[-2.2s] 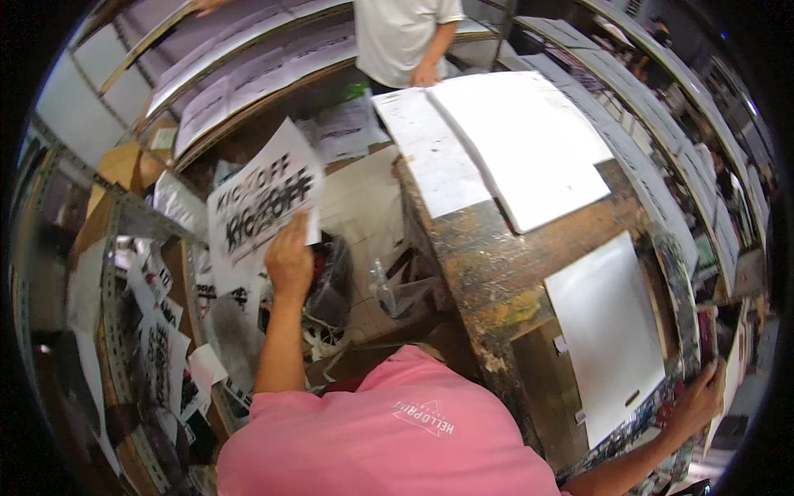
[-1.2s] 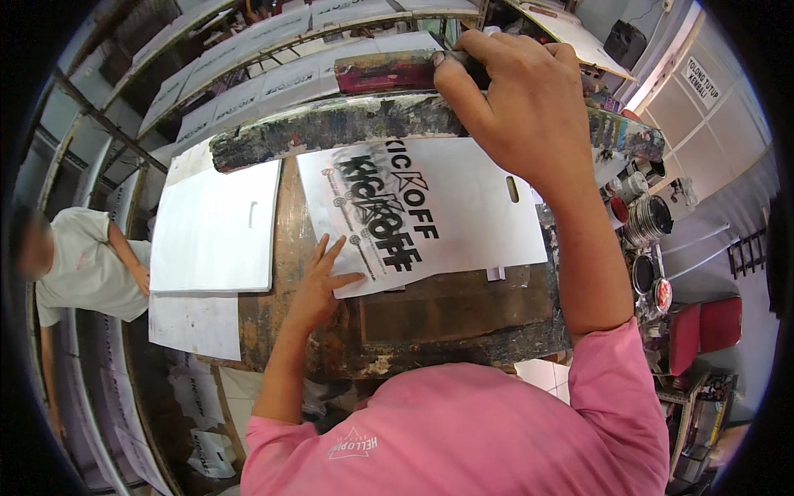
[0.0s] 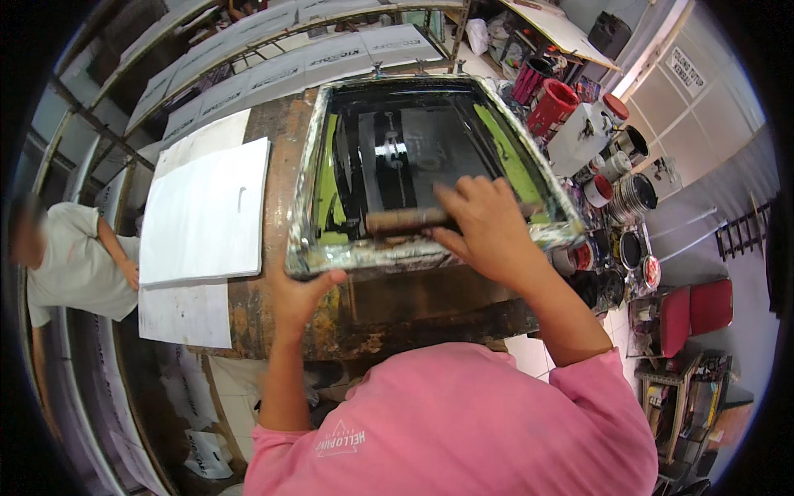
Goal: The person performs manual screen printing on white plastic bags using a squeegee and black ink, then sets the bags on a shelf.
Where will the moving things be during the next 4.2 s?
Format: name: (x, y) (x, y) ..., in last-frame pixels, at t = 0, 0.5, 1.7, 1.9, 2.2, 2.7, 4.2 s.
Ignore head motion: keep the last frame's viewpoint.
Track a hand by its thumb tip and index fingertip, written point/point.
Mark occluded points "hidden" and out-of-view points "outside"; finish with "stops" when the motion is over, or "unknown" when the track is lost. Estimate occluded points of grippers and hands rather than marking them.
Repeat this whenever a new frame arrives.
ink-stained screen printing frame: (422, 171) (425, 185) (421, 181) (422, 179) (434, 170) (427, 119) (425, 94)
wooden squeegee: (453, 218) (440, 264) (413, 126) (442, 226) (455, 243) (449, 76) (447, 47)
test sheet with overlapping KICKOFF prints: hidden hidden hidden hidden hidden (387, 199) (328, 184)
left hand: (343, 272)/(311, 238) (362, 306)/(319, 260) (361, 314)/(311, 265) (359, 308)/(311, 266) (344, 283)/(298, 251) (364, 249)/(302, 207) (272, 223)/(266, 219)
right hand: (434, 235)/(436, 182) (425, 278)/(424, 257) (390, 131)/(402, 127) (422, 239)/(434, 227) (436, 262)/(443, 237) (417, 76)/(448, 59) (423, 50)/(452, 36)

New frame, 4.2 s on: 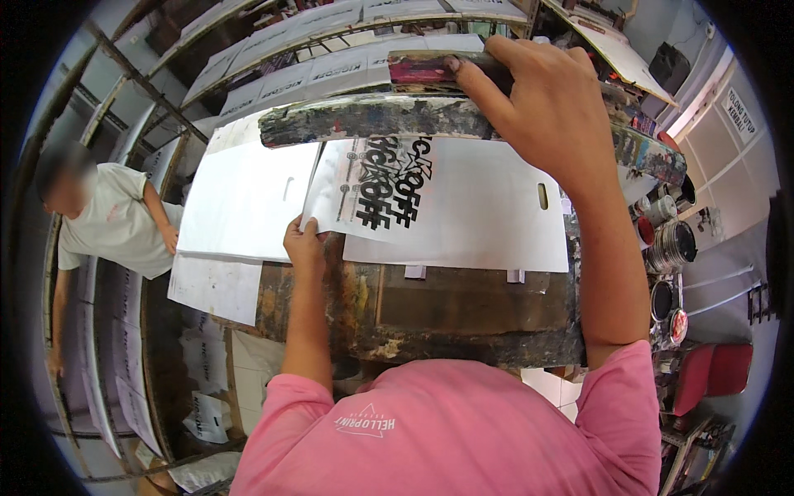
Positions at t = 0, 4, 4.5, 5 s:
ink-stained screen printing frame: (465, 118) hidden hidden (466, 96)
wooden squeegee: (490, 72) hidden hidden (586, 157)
test sheet with overlapping KICKOFF prints: (372, 188) outside outside outside
left hand: (313, 218)/(308, 213) outside outside (229, 461)/(222, 457)

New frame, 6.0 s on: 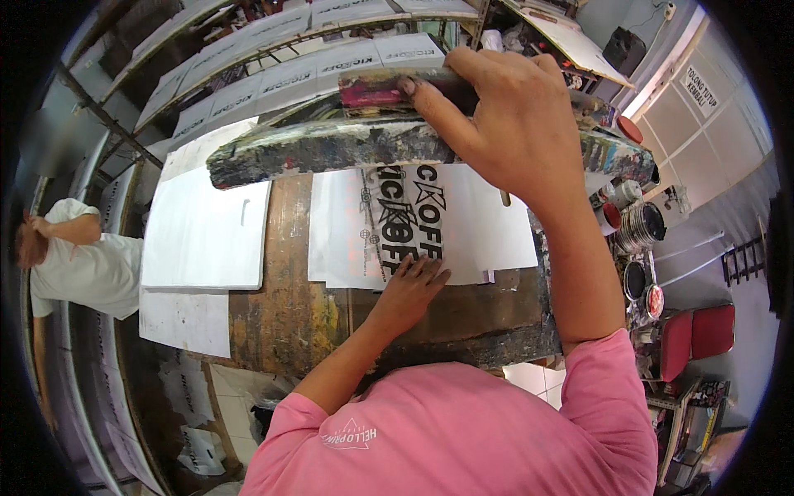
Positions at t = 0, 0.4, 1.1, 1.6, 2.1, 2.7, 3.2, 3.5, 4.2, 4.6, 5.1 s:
ink-stained screen printing frame: (428, 136) (426, 155) (423, 201) (419, 206) (425, 204) (421, 213) (425, 206) (426, 203) (428, 174) (422, 156) (347, 154)
wooden squeegee: (453, 91) (460, 127) (422, 125) (426, 184) (443, 276) (426, 211) (423, 135) (445, 272) (451, 142) (445, 101) (434, 90)
test sheet with overlapping KICKOFF prints: (403, 226) (401, 252) (401, 252) (401, 252) (401, 252) (401, 252) (401, 252) (401, 252) (401, 252) (376, 235) (305, 269)
left hand: (426, 291)/(446, 270) (327, 257)/(290, 202) (367, 332)/(312, 284) (367, 335)/(313, 287) (361, 325)/(315, 280) (361, 342)/(315, 299) (363, 334)/(312, 288) (360, 325)/(310, 285) (348, 263)/(279, 229) (329, 287)/(295, 277) (259, 293)/(260, 295)
right hand: (417, 93)/(463, 86) (426, 134)/(459, 70) (408, 130)/(402, 118) (405, 194)/(408, 176) (418, 292)/(424, 272) (408, 217)/(402, 193) (395, 144)/(407, 135) (422, 277)/(433, 260) (415, 164)/(452, 144) (420, 114)/(455, 90) (437, 100)/(460, 69)

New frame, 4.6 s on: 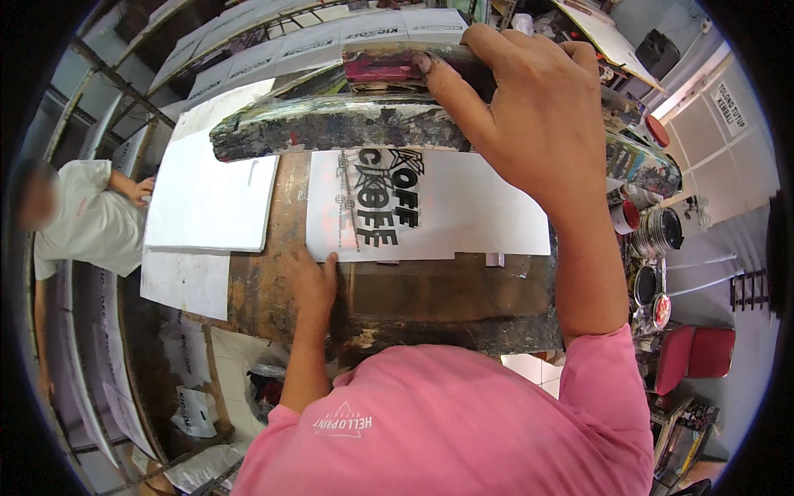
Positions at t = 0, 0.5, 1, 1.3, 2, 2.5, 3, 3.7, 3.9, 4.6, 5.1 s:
ink-stained screen printing frame: (434, 122) (355, 118) (416, 98) (423, 92) (361, 121) (449, 138) (460, 172) (452, 174) (448, 175) (434, 169) (420, 161)
wooden squeegee: (465, 69) (446, 61) (455, 63) (462, 53) (451, 82) (475, 172) (463, 249) stops
test sheet with overlapping KICKOFF prints: (382, 206) (307, 233) (245, 440) outside outside hidden hidden hidden hidden hidden hidden
white plastic jug: (615, 156) (615, 156) (615, 156) (615, 156) (615, 156) (615, 156) (615, 156) (608, 156) (612, 152) (563, 109) (506, 79)
left hand: (331, 257)/(297, 244) (259, 259)/(260, 261) outside outside outside (401, 276)/(364, 196) (394, 275)/(396, 240) (402, 278)/(395, 255) (403, 278)/(396, 257) (400, 273)/(404, 258) (402, 272)/(407, 262)
right hand: (434, 76)/(475, 55) (455, 65)/(482, 37) (465, 60)/(483, 27) (474, 55)/(498, 21) (452, 91)/(482, 66) (442, 184)/(468, 166) (441, 263)/(458, 210) (602, 156)/(634, 176) (608, 145)/(636, 165) (539, 96)/(559, 81) (470, 69)/(472, 68)

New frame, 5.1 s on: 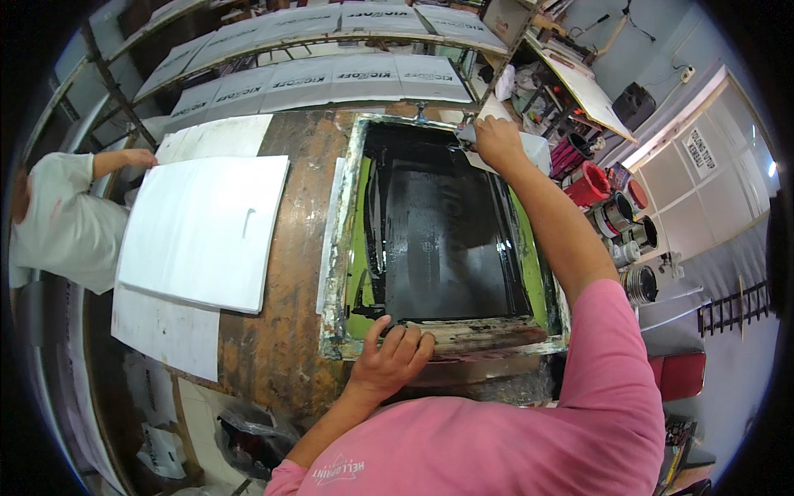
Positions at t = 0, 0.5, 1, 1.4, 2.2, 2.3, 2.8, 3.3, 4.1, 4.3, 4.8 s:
ink-stained screen printing frame: (440, 236) (440, 233) (463, 248) (475, 255) (490, 259) (479, 253) (488, 249) (446, 242) (435, 243) stops
wooden squeegee: (471, 332) (471, 332) (471, 332) (471, 332) (471, 332) (471, 332) (499, 278) (476, 271) (425, 139) (441, 140) (463, 146)
white plastic jug: (511, 149) (474, 137) (551, 173) (576, 172) (610, 236) (599, 232) stops
left hand: (418, 344)/(425, 336) (418, 346)/(426, 337) (416, 347)/(420, 330) (406, 348)/(416, 321) (412, 347)/(427, 316) (411, 345)/(425, 314) (399, 357)/(307, 291) (369, 357)/(319, 314) (374, 388)/(312, 337) (376, 387)/(310, 337) (372, 387)/(305, 336)
right hand: (481, 136)/(482, 135) (435, 138)/(437, 113) (514, 157)/(523, 149) (574, 177)/(597, 168) (609, 238)/(641, 238) (578, 280)/(617, 252) (481, 307)/(509, 282) (482, 283)/(477, 263) (415, 142)/(410, 127) (424, 143)/(417, 126) (456, 150)/(453, 135)

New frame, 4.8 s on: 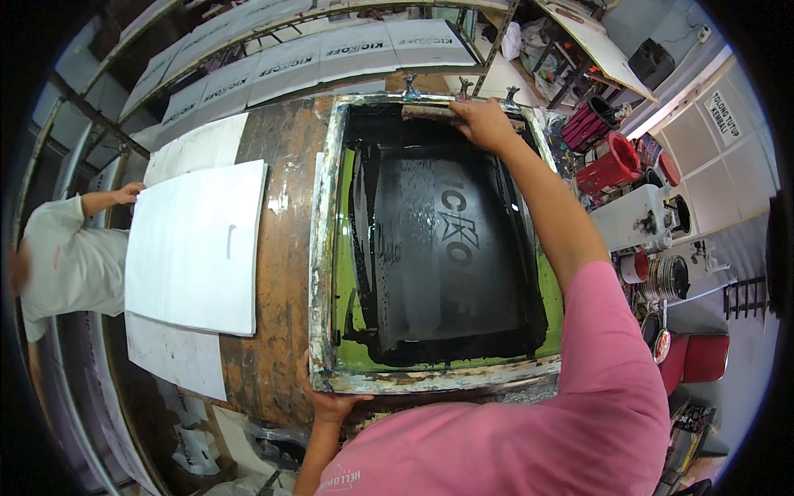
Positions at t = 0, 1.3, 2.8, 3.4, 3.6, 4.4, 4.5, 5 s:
ink-stained screen printing frame: (440, 242) (440, 243) (453, 247) (443, 246) (441, 247) (494, 286) (503, 280) (542, 245)
wooden squeegee: (465, 117) (449, 129) (452, 344) (440, 183) (437, 151) (521, 304) (550, 263) (600, 143)
left hand: (376, 401)/(303, 353) (374, 398)/(307, 346) (371, 370)/(318, 329) (370, 390)/(318, 354) (371, 388)/(318, 349) (328, 361)/(244, 304) (336, 353)/(246, 290) (387, 348)/(335, 308)
right hand: (457, 124)/(452, 106) (444, 141)/(439, 126) (436, 368)/(440, 342) (423, 198)/(425, 176) (416, 162)/(426, 146) (477, 341)/(513, 308) (509, 301)/(551, 259) (596, 127)/(633, 193)

